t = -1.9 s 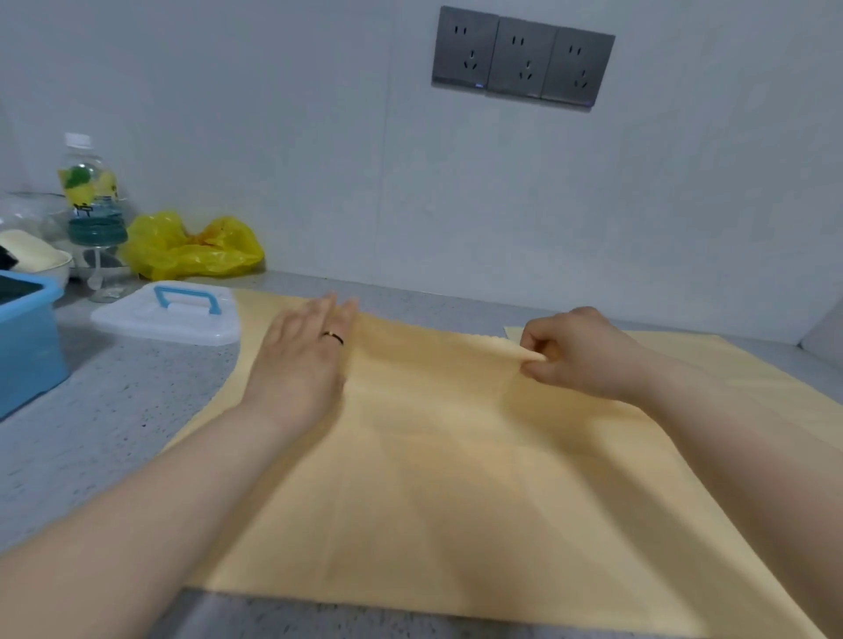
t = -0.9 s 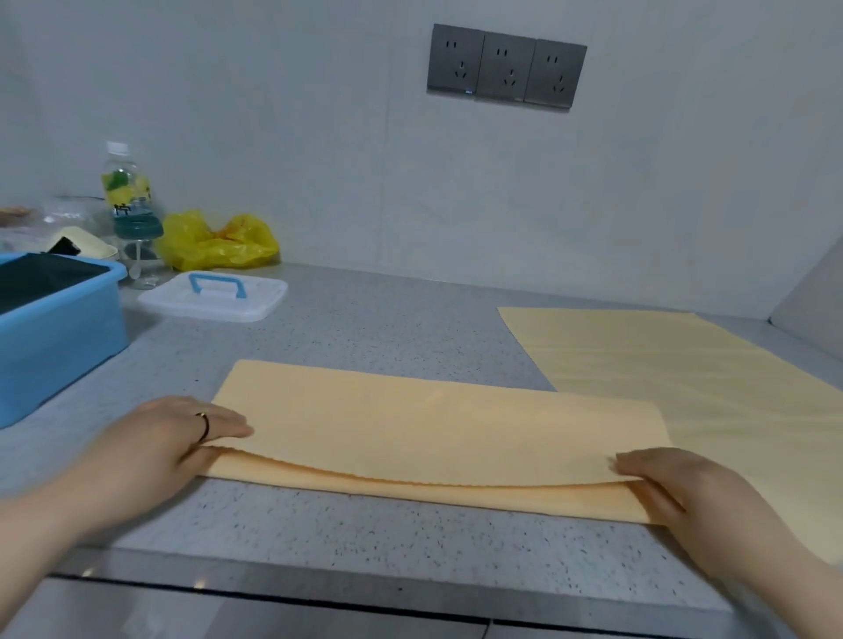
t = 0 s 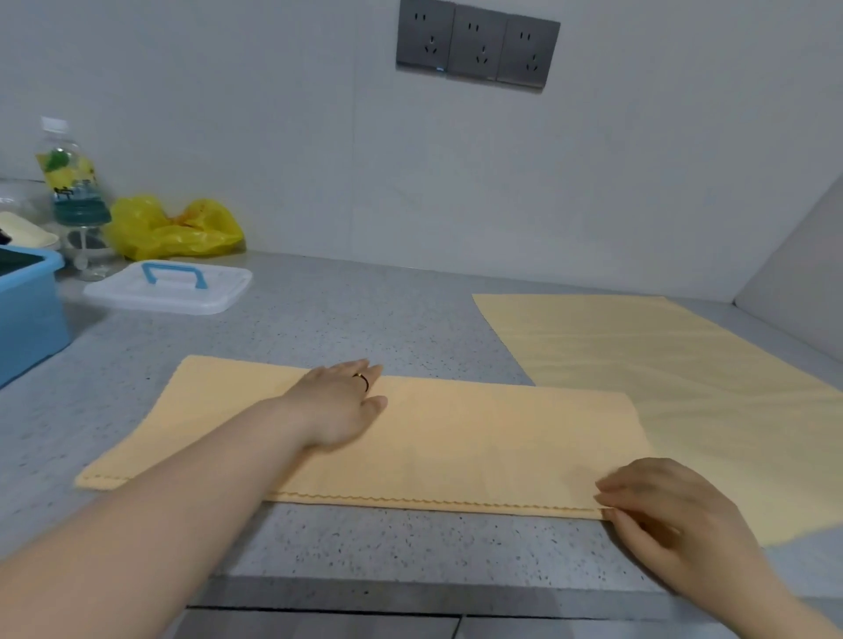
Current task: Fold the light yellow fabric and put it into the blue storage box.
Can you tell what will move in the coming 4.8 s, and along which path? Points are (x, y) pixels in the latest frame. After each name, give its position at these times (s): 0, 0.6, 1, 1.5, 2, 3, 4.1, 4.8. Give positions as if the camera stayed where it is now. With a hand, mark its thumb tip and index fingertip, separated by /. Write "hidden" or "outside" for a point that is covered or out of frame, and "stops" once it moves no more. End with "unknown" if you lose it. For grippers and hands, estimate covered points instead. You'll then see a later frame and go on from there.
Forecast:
light orange-yellow fabric: (395, 441) (394, 441) (394, 441) (406, 430) (359, 408) (395, 413) (389, 446) (422, 437)
left hand: (383, 390)/(381, 353) (373, 393)/(377, 360) (323, 391)/(321, 353) (255, 386)/(247, 350) (209, 385)/(211, 397) (208, 397)/(225, 381) (128, 430)/(117, 457) (387, 325)/(372, 336)
right hand: (602, 479)/(595, 502) (378, 389)/(393, 362) (506, 404)/(528, 377) (450, 446)/(445, 412) (420, 418)/(423, 413) (274, 412)/(271, 375) (286, 454)/(300, 385) (451, 400)/(453, 363)

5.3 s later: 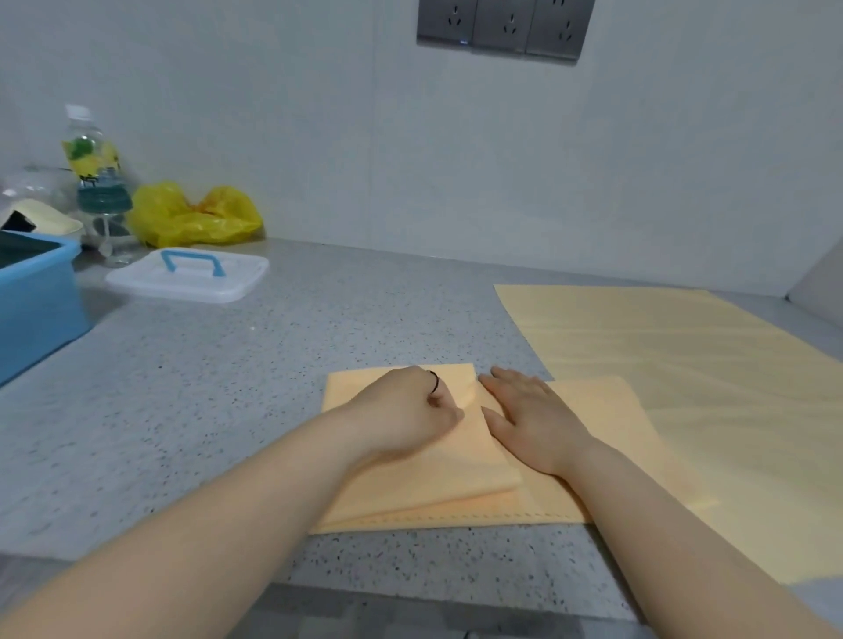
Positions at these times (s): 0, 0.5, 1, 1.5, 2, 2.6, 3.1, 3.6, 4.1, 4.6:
light orange-yellow fabric: (494, 448) (497, 446) (495, 446) (499, 452) (499, 452) (516, 461) (525, 468) (497, 445) (416, 458) (429, 451)
left hand: (460, 407)/(455, 425) (393, 431)/(375, 374) (396, 435)/(379, 377) (395, 437)/(379, 376) (430, 418)/(447, 366) (510, 461)/(490, 388) (527, 469)/(517, 401) (499, 433)/(490, 382) (316, 416)/(339, 382) (371, 416)/(361, 370)
right hand: (474, 403)/(475, 366) (474, 402)/(474, 365) (389, 398)/(389, 363) (427, 432)/(446, 384) (455, 417)/(458, 373) (608, 409)/(617, 413) (621, 399)/(641, 409) (528, 278)/(510, 273) (383, 353)/(387, 368) (452, 407)/(458, 370)

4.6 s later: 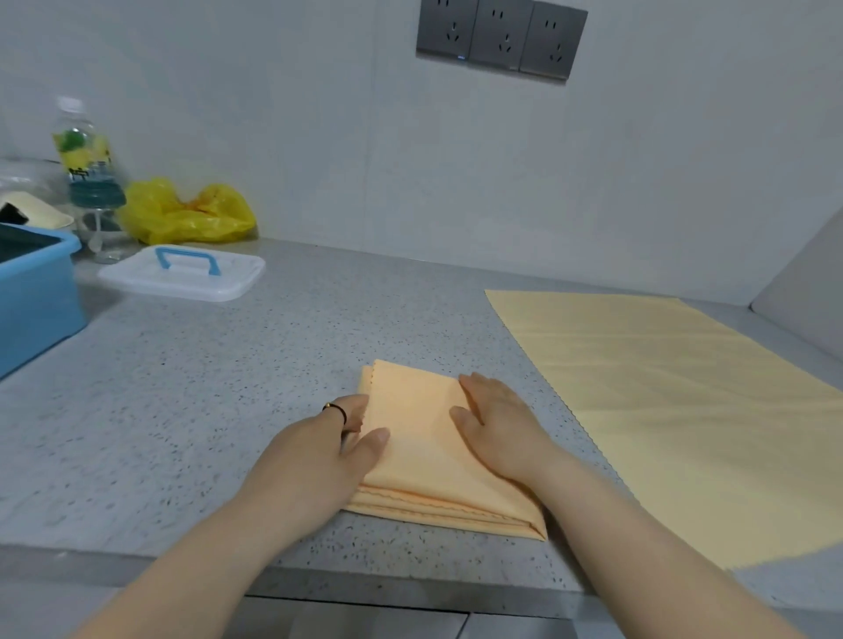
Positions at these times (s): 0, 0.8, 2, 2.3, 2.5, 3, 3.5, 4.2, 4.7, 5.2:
light orange-yellow fabric: (432, 445) (431, 450) (430, 433) (428, 427) (415, 437) (454, 473) (449, 484) (461, 505) (456, 489) (445, 453)
left hand: (381, 411)/(368, 368) (428, 402)/(424, 364) (409, 431)/(413, 382) (402, 426)/(378, 376) (406, 438)/(356, 419) (426, 526)/(420, 514) (382, 614)/(420, 502) (365, 538)/(384, 518) (339, 502)/(376, 515) (359, 432)/(349, 463)
right hand: (452, 404)/(456, 370) (446, 408)/(458, 374) (461, 430)/(453, 389) (493, 455)/(486, 422) (484, 470)/(478, 467) (495, 539)/(494, 462) (479, 576)/(489, 453) (557, 546)/(537, 529) (541, 533)/(533, 521) (520, 439)/(520, 464)

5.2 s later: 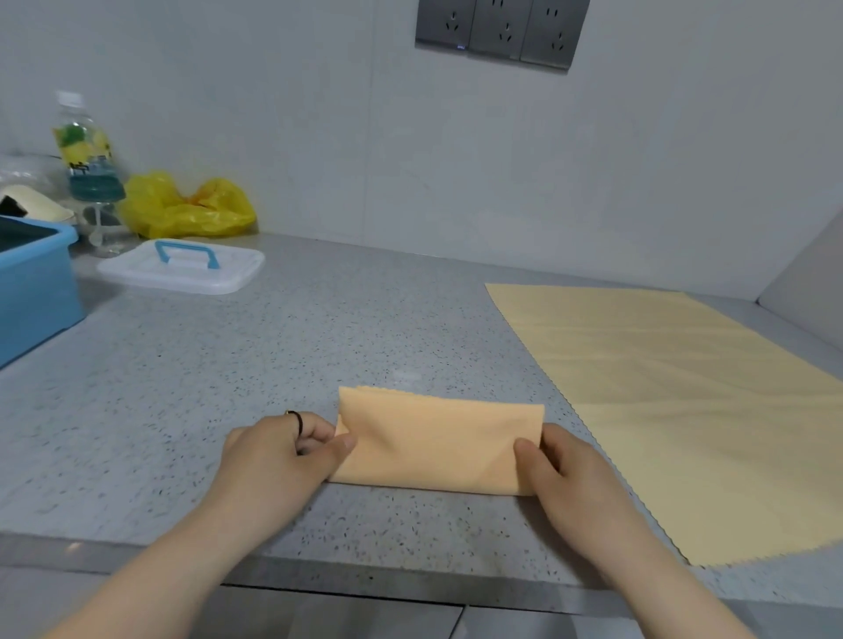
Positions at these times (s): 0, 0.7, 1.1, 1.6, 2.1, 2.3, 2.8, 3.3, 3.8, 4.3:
light orange-yellow fabric: (439, 444) (428, 441) (433, 437) (426, 430) (422, 432) (422, 432) (432, 442) (373, 403) (18, 274) outside
left hand: (353, 423)/(342, 455) (428, 403)/(431, 359) (417, 382)/(429, 361) (438, 425)/(430, 370) (432, 421)/(423, 368) (439, 431)/(425, 386) (440, 400)/(422, 392) (374, 347)/(350, 367) (33, 209)/(6, 242) outside
right hand: (517, 431)/(516, 456) (496, 413)/(502, 415) (494, 404)/(506, 418) (497, 401)/(502, 373) (435, 412)/(452, 373) (445, 421)/(461, 378) (443, 425)/(471, 374) (440, 359)/(430, 371) (151, 236)/(137, 242) outside/(4, 186)

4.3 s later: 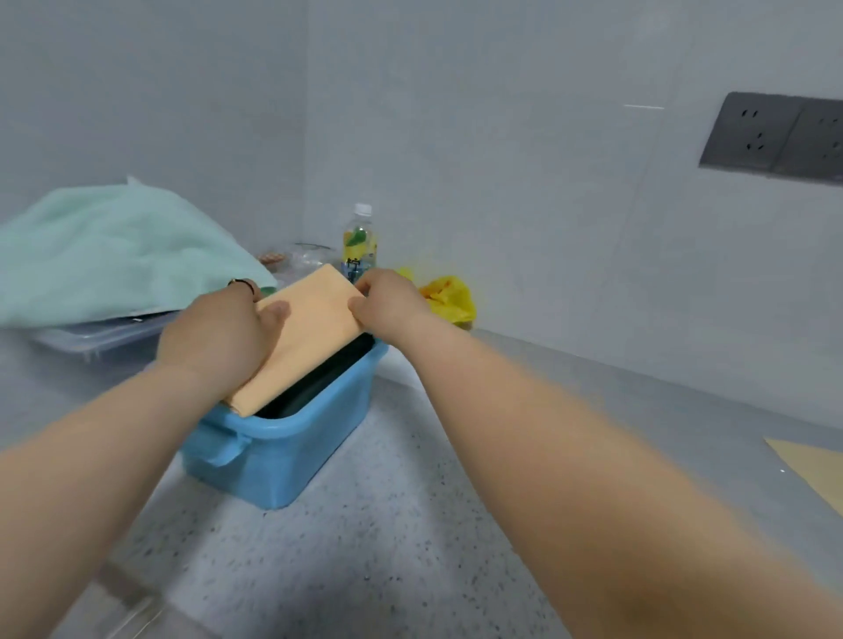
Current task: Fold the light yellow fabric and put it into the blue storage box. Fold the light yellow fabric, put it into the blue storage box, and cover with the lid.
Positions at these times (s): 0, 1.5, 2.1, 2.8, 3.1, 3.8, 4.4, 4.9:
light orange-yellow fabric: (292, 336) (304, 404) (321, 349) (349, 333) stops
light yellow fabric: (817, 468) (817, 468) (817, 468) (817, 468) (817, 468) outside outside outside
left hand: (276, 293)/(250, 301) (290, 412)/(298, 384) (334, 382)/(340, 376) (725, 587)/(721, 579) (712, 585)/(722, 576) outside (749, 619)/(738, 610) outside
right hand: (356, 298)/(349, 299) (319, 386)/(303, 360) (384, 341)/(354, 308) outside outside (737, 583)/(722, 522) outside outside

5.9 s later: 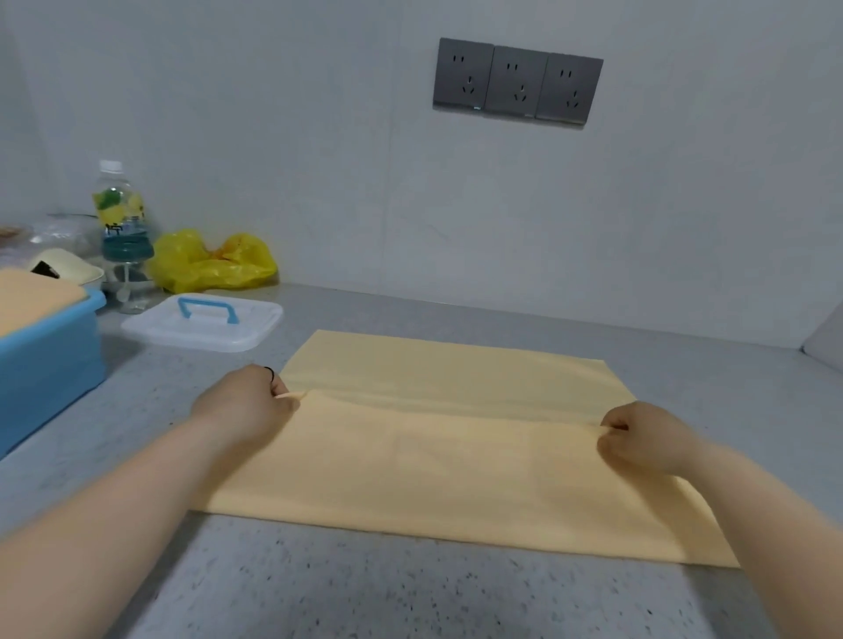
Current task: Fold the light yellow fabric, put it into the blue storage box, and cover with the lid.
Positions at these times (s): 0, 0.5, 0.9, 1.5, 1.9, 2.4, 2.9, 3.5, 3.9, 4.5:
light yellow fabric: (454, 435) (443, 418) (446, 423) (440, 417) (451, 428) (451, 428) (451, 428) (451, 428) (451, 428) (398, 431)
left hand: (291, 388)/(282, 398) (297, 369)/(273, 398) (379, 411)/(377, 363) (400, 455)/(400, 405) (391, 427)/(406, 398) (440, 473)/(443, 428) (341, 461)/(317, 412) (346, 475)/(323, 427) (458, 453)/(453, 414) (462, 472)/(462, 423)
right hand: (607, 435)/(612, 448) (587, 423)/(590, 432) (586, 419)/(592, 430) (586, 411)/(586, 416) (630, 408)/(631, 388) (442, 477)/(440, 435) (621, 473)/(641, 444) (642, 505)/(661, 499) (576, 409)/(579, 401) (514, 362)/(504, 359)

